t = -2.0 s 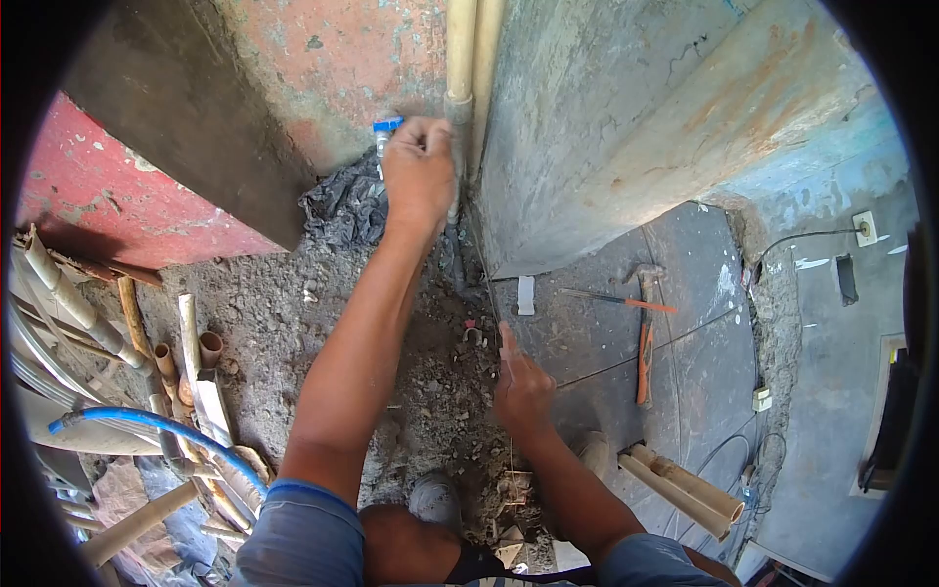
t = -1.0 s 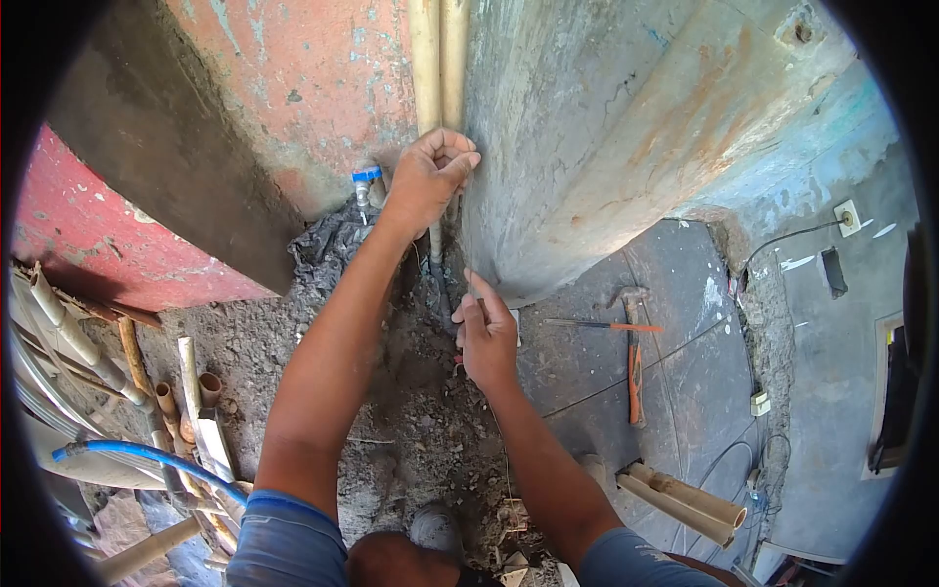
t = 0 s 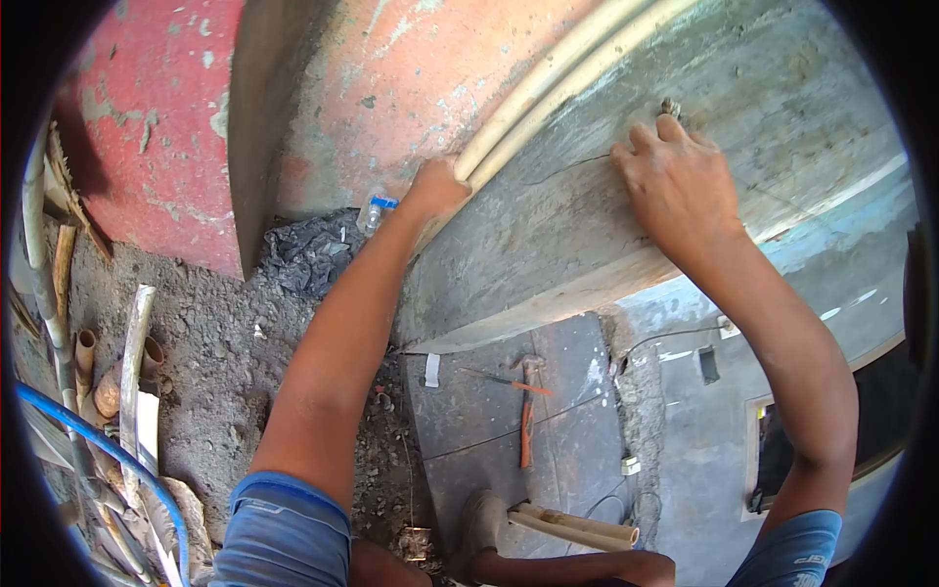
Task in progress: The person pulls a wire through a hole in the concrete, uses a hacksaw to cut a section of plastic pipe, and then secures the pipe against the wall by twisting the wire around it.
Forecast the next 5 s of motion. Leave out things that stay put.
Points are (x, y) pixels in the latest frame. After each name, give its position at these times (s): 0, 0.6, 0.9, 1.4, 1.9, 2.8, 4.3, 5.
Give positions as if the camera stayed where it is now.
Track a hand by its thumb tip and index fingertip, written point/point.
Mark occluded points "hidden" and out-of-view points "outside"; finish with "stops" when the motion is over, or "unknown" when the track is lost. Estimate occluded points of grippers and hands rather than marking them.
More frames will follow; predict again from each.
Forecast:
thin metal wire: (584, 161) (555, 120) (525, 140) (505, 163) (494, 171) (502, 157) (486, 185) (491, 181)
left hand: (467, 183)/(468, 163) (467, 187)/(465, 162) (469, 192)/(466, 167) (463, 207)/(438, 204) (439, 229)/(426, 215) (439, 235)/(426, 215) (432, 226)/(435, 208) (438, 231)/(441, 212)
right hand: (637, 167)/(634, 159) (555, 132)/(561, 137) (525, 154)/(529, 155) (511, 165)/(511, 170) (501, 173)/(505, 177) (512, 155)/(520, 153) (501, 183)/(505, 181) (512, 171)/(516, 171)

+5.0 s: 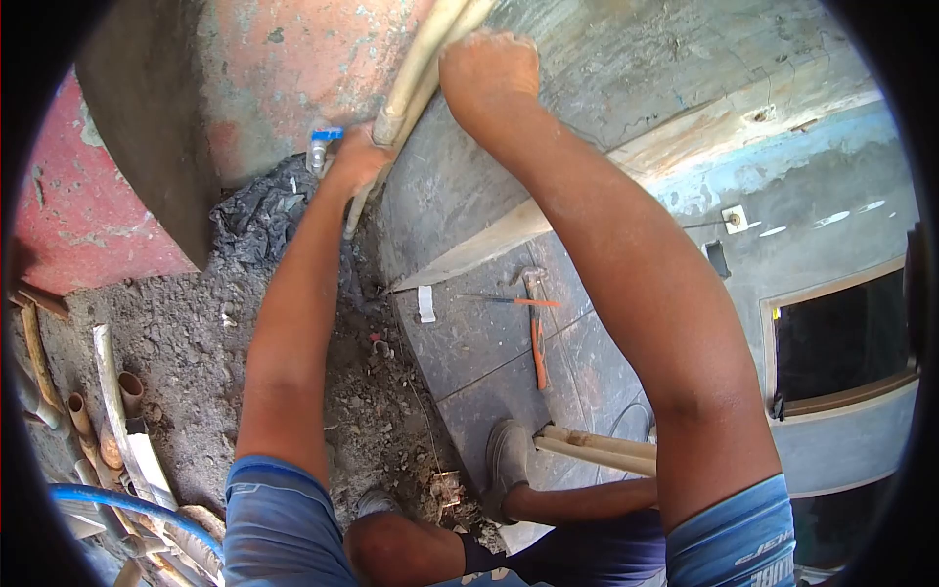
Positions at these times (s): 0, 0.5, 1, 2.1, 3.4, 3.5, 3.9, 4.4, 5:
thin metal wire: (440, 81) (440, 82) (441, 79) (431, 102) (348, 195) (343, 202) (435, 93) (438, 79) (448, 114)
left hand: (396, 154)/(396, 132) (385, 130)/(392, 130) (386, 107)/(370, 114) (384, 114)/(384, 118) unknown
right hand: (463, 64)/(470, 64) (453, 75)/(463, 78) (453, 67)/(465, 73) (446, 86)/(454, 89) unknown

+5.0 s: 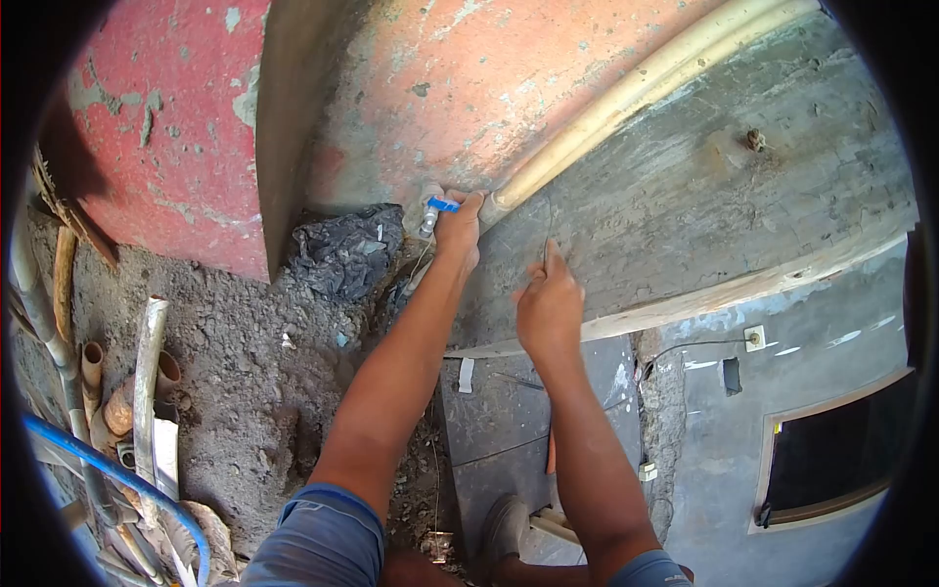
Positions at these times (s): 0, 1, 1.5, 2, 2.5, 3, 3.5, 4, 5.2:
thin metal wire: (549, 217) (455, 267) (450, 278) (464, 286) (438, 286) (443, 283) (446, 282) (444, 284) (446, 270)
left hand: (480, 191)/(475, 197) (483, 179)/(492, 203) (464, 259)/(457, 267) (462, 261)/(456, 273) (444, 294)/(435, 299) (453, 285)/(443, 301) (452, 279)/(443, 296) (449, 284)/(443, 300) (481, 279)/(462, 293)
right hand: (539, 278)/(549, 246) (505, 220)/(489, 219) (477, 268)/(465, 276) (482, 307)/(496, 290) (463, 291)/(466, 275) (470, 282)/(459, 283) (467, 289)/(448, 294) (469, 285)/(449, 279) (456, 294)/(442, 303)

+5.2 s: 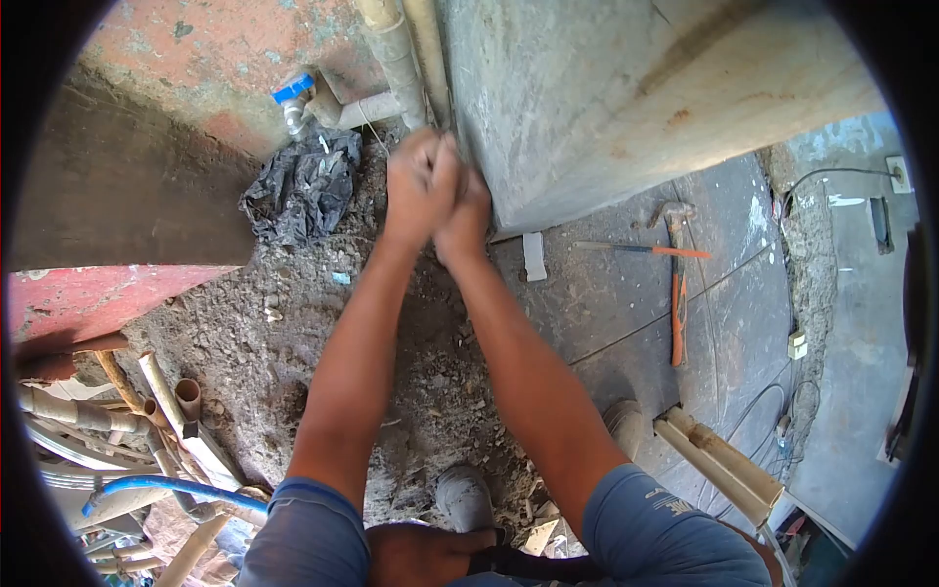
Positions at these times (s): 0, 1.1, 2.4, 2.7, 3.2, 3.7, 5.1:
thin metal wire: (403, 147) (401, 149) (411, 140) (410, 143) (443, 164) (416, 140) (414, 155)
left hand: (449, 136)/(432, 167) (455, 140)/(438, 169) (438, 125)/(445, 147) (437, 136)/(445, 165) (457, 101)/(442, 135) (453, 142)/(447, 157) (438, 157)/(434, 190)
right hand: (443, 167)/(436, 185) (451, 157)/(438, 165) (452, 156)/(438, 141) (445, 153)/(434, 143) (447, 191)/(435, 185) (441, 170)/(440, 155) (449, 157)/(433, 159)

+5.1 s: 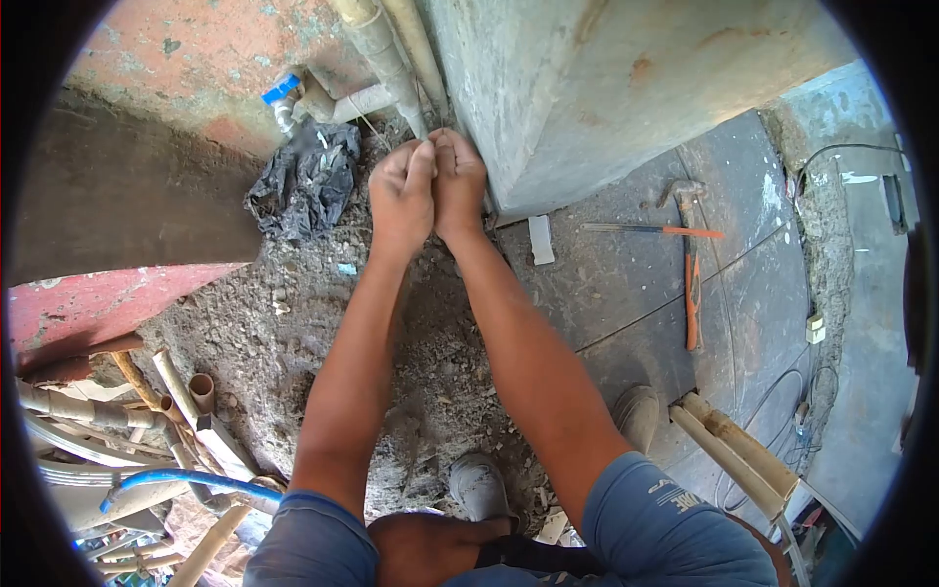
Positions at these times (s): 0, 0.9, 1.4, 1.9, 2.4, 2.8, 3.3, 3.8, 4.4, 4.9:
thin metal wire: (408, 144) (433, 163) (406, 144) (395, 141) (433, 157) (431, 158) (429, 148) (415, 126) (426, 140) (432, 147)
left hand: (430, 144)/(429, 176) (438, 103)/(434, 126) (438, 141)/(434, 164) (436, 122)/(429, 156) (439, 102)/(433, 131) (445, 107)/(430, 132) (442, 102)/(430, 132) (423, 105)/(429, 132) (418, 111)/(430, 131) (431, 107)/(423, 137)
right hand: (443, 143)/(429, 146) (445, 170)/(436, 166) (439, 147)/(427, 138) (436, 161)/(434, 155) (439, 189)/(440, 180) (445, 189)/(444, 170) (449, 188)/(444, 175) (421, 197)/(432, 188) (449, 182)/(453, 185) (449, 172)/(449, 178)

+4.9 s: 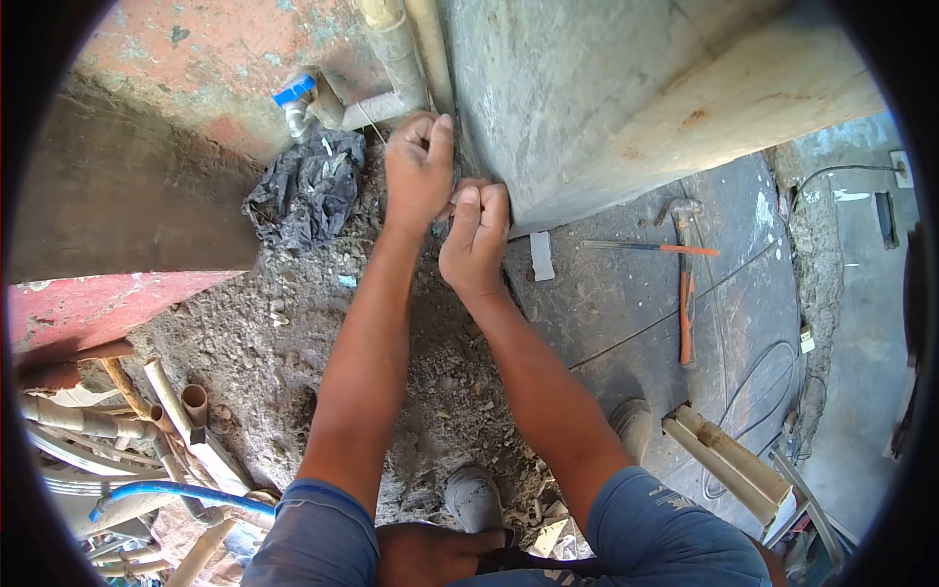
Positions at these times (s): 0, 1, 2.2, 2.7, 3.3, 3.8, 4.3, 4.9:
thin metal wire: (445, 161) (418, 163) (438, 174) (433, 169) (415, 178) (418, 172) (430, 173) (417, 183)
left hand: (445, 120)/(436, 150) (428, 159)/(433, 171) (431, 128)/(430, 149) (435, 135)/(438, 164) (426, 179)/(442, 196) (419, 170)/(432, 190) (428, 129)/(434, 154) (409, 176)/(423, 207)
right hand: (462, 188)/(460, 194) (449, 153)/(451, 154) (463, 202)/(466, 206) (460, 200)/(457, 199) (447, 148)/(448, 150) (453, 161)/(454, 171) (463, 199)/(463, 208) (444, 136)/(448, 144)

